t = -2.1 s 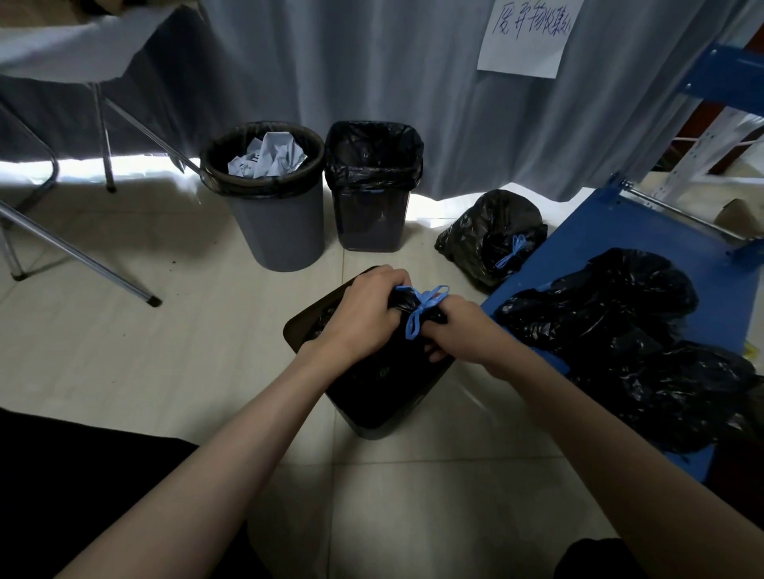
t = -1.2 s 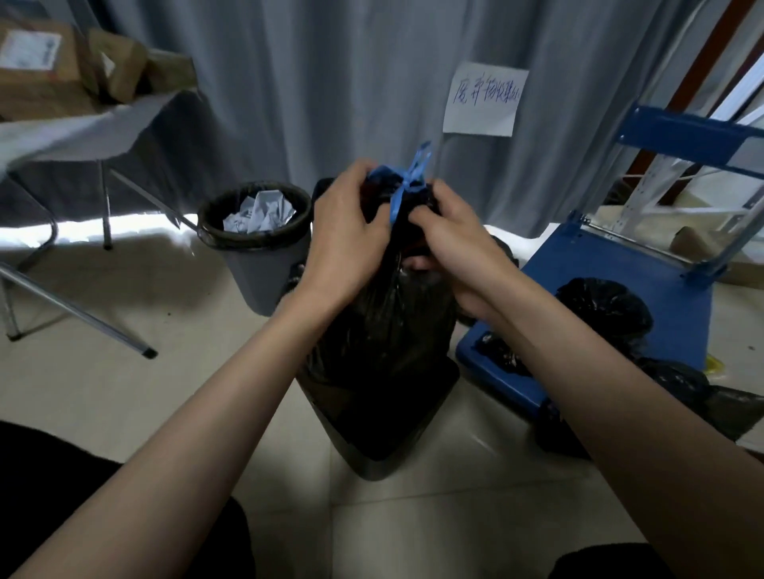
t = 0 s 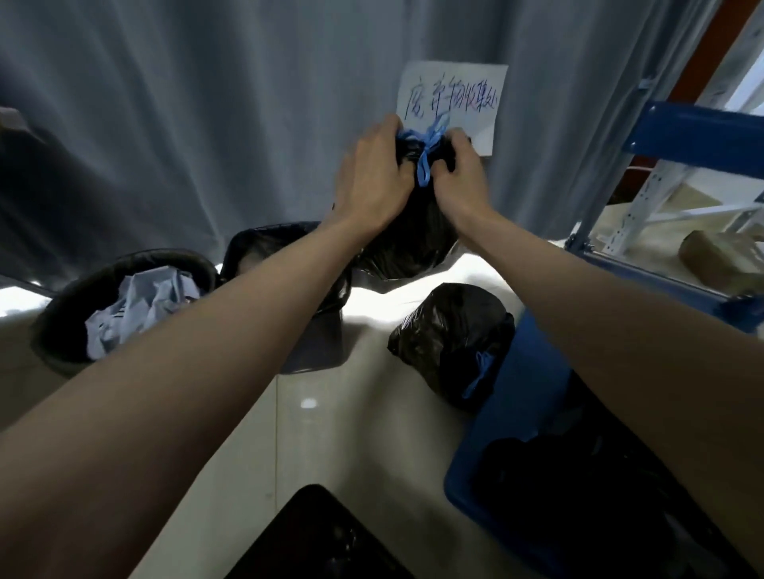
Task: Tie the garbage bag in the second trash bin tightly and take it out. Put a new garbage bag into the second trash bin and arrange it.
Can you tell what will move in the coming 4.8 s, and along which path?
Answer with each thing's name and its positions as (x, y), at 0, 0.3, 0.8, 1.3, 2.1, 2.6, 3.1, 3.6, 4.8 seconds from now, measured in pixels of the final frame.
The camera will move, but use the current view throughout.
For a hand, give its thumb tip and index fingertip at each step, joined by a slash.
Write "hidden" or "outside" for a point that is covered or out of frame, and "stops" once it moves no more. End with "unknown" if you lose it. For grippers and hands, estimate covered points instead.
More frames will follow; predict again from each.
tied black garbage bag with blue drawstring: (412, 215) (403, 298) (392, 298) (392, 318) stops
empty black garbage bag: (561, 489) (561, 489) (561, 489) (561, 489) (645, 493) (639, 488) (523, 465) (389, 499) outside
left hand: (400, 157)/(396, 142) (393, 285)/(390, 274) (403, 318)/(393, 285) (448, 338)/(425, 311) (606, 577)/(593, 500) (559, 512)/(547, 486) (528, 333)/(551, 334) (348, 484)/(309, 312) (298, 569)/(336, 511)
right hand: (442, 169)/(429, 150) (419, 294)/(419, 283) (418, 328)/(410, 292) (483, 366)/(482, 320) (665, 571)/(654, 532) (665, 470)/(650, 489) (495, 406)/(492, 347) (448, 416)/(423, 371) outside/(316, 518)

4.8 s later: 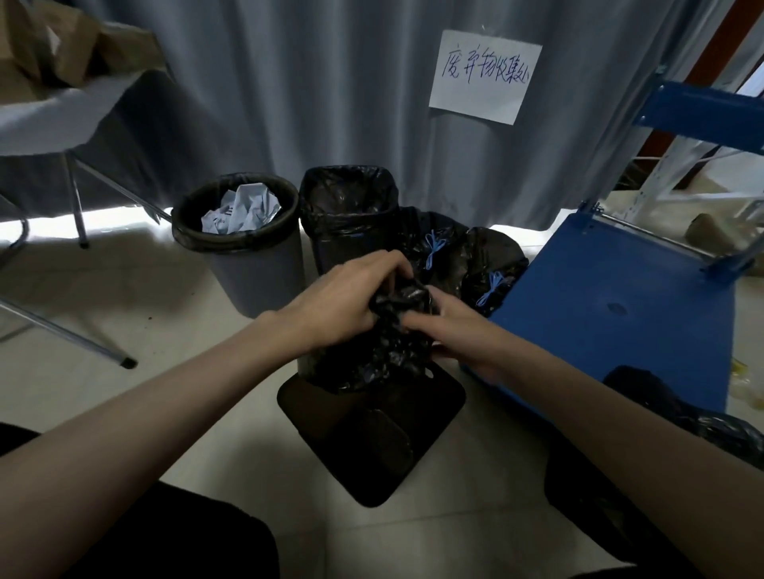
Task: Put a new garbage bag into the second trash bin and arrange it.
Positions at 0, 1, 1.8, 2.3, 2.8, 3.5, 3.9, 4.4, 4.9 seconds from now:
empty black garbage bag: (376, 340) (373, 368) (375, 387) (389, 373) (375, 398) (380, 378) (380, 375) (375, 372) (375, 383)
left hand: (385, 310)/(411, 275) (360, 391)/(360, 382) (380, 349)/(365, 331) (357, 351)/(357, 349) (363, 358)/(367, 357) (364, 340)/(346, 330) (326, 321)/(350, 326) (321, 341)/(335, 335) (384, 337)/(399, 324)
right hand: (394, 314)/(393, 295) (384, 336)/(395, 340) (417, 328)/(411, 332) (426, 304)/(426, 313) (415, 367)/(377, 344) (419, 333)/(429, 322) (432, 335)/(416, 340) (431, 347)/(407, 340) (427, 349)/(410, 347)

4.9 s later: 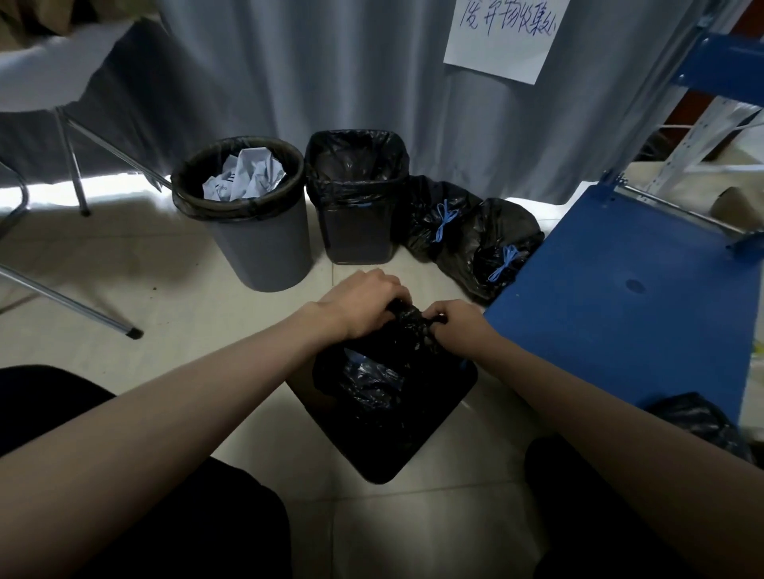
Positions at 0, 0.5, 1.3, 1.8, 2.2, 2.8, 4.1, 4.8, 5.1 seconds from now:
dark square trash bin: (380, 404) (362, 404) (365, 391) (364, 393) (364, 395) (373, 362) (375, 357) stops
empty black garbage bag: (382, 358) (376, 368) (371, 356) (366, 363) (364, 352) (383, 320) stops
left hand: (393, 312)/(408, 298) (372, 299)/(376, 300) (334, 297)/(346, 293) (415, 366)/(389, 360) (384, 388)/(390, 393) (405, 380)/(388, 357) (385, 355)/(367, 347) (389, 361)/(375, 351) (386, 361)/(370, 352)
right hand: (438, 325)/(419, 322) (452, 334)/(455, 332) (463, 317)/(469, 323) (437, 335)/(429, 321) (428, 323)/(428, 342) (446, 325)/(448, 318) (428, 335)/(422, 319) (430, 357)/(428, 325) (430, 332)/(429, 327)

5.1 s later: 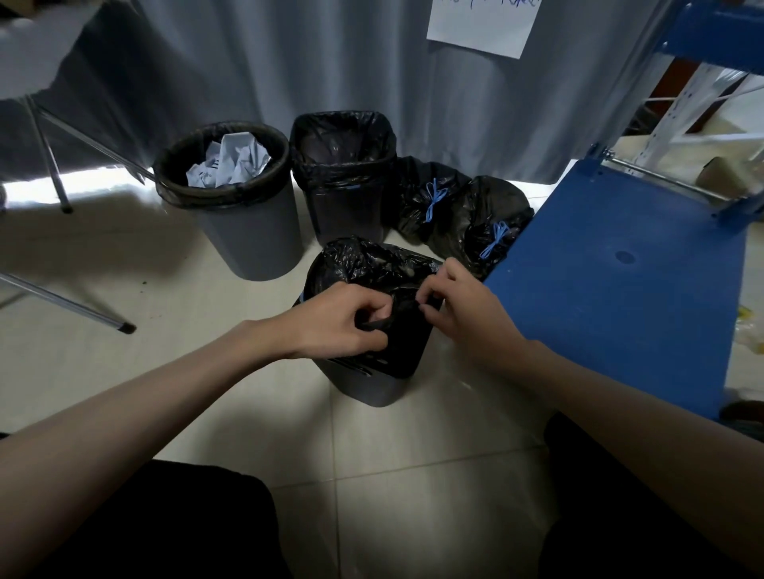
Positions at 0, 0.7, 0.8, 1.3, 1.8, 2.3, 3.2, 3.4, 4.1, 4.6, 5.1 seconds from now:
empty black garbage bag: (380, 293) (388, 300) (389, 300) (386, 299) (380, 305) (380, 307) (370, 310) (373, 310) (374, 317) (376, 323) (379, 322)
left hand: (381, 335)/(364, 326) (370, 377)/(371, 368) (366, 377)/(370, 370) (354, 374)/(358, 360) (316, 361)/(321, 356) (327, 324)/(294, 333) (285, 355)/(284, 357) (291, 358)/(287, 364) (309, 311)/(307, 294) (310, 292)/(310, 268) (318, 295)/(315, 304)
right hand: (423, 307)/(423, 302) (443, 348)/(440, 345) (444, 348)/(439, 351) (396, 371)/(395, 360) (396, 376)/(406, 370) (399, 377)/(405, 375) (421, 374)/(432, 369) (422, 374)/(431, 370) (457, 361)/(451, 356) (462, 345)/(454, 353) (470, 334)/(460, 343)

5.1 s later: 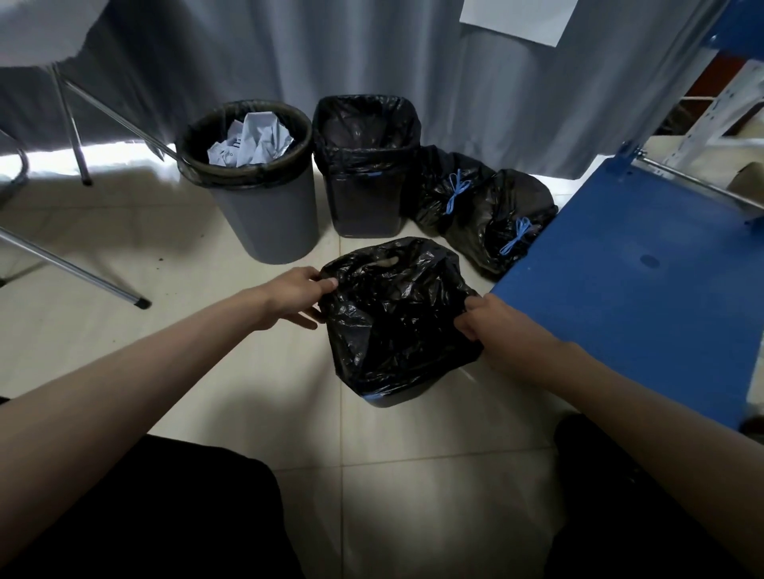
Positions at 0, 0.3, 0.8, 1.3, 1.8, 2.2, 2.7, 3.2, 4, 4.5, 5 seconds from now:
left hand: (337, 281)/(333, 290) (360, 290)/(348, 257) (385, 352)/(359, 358) (385, 350)/(352, 345) (362, 363)/(353, 317) (360, 364)/(358, 349) (367, 361)/(344, 365) (359, 356)/(341, 356) (393, 381)/(395, 376) (420, 377)/(400, 369) (375, 394)/(382, 381)
right hand: (489, 330)/(480, 340) (486, 330)/(467, 334) (417, 334)/(447, 346) (418, 331)/(423, 323) (401, 366)/(417, 345) (417, 355)/(401, 342) (436, 326)/(428, 317) (373, 373)/(374, 378) (426, 378)/(428, 371) (424, 371)/(428, 357) (429, 389)/(434, 395)

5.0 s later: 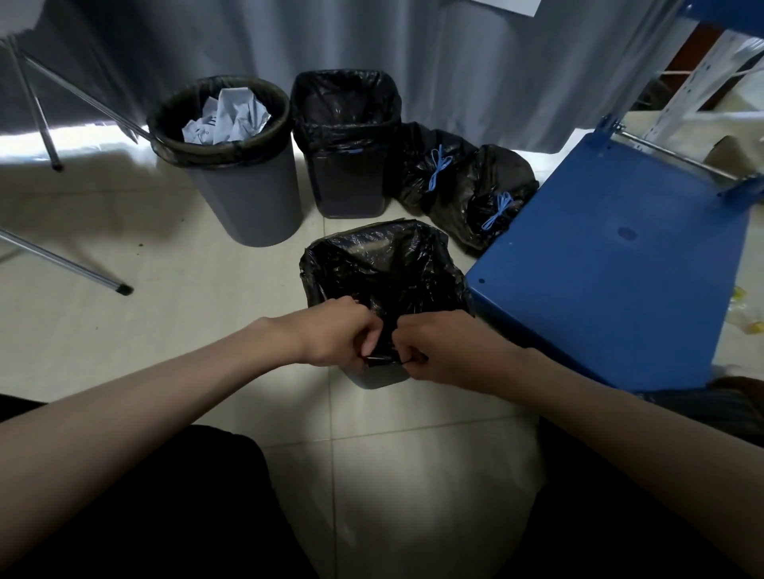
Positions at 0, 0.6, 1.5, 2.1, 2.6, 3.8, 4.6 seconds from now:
dark square trash bin: (382, 304) (382, 304) (382, 304) (381, 306) (364, 281) (358, 211) (350, 193)
empty black garbage bag: (382, 291) (382, 297) (382, 296) (381, 295) (363, 265) (356, 181) (352, 163)
left hand: (359, 364)/(365, 352) (334, 369)/(341, 347) (337, 354)/(334, 346) (357, 361)/(358, 337) (349, 305)/(333, 295) (339, 257)/(334, 204) (304, 194)/(288, 170)
right hand: (411, 357)/(415, 362) (449, 299)/(463, 309) (468, 299)/(463, 312) (455, 284)/(458, 281) (422, 272)/(424, 252) (390, 262)/(387, 204) (330, 184)/(333, 159)

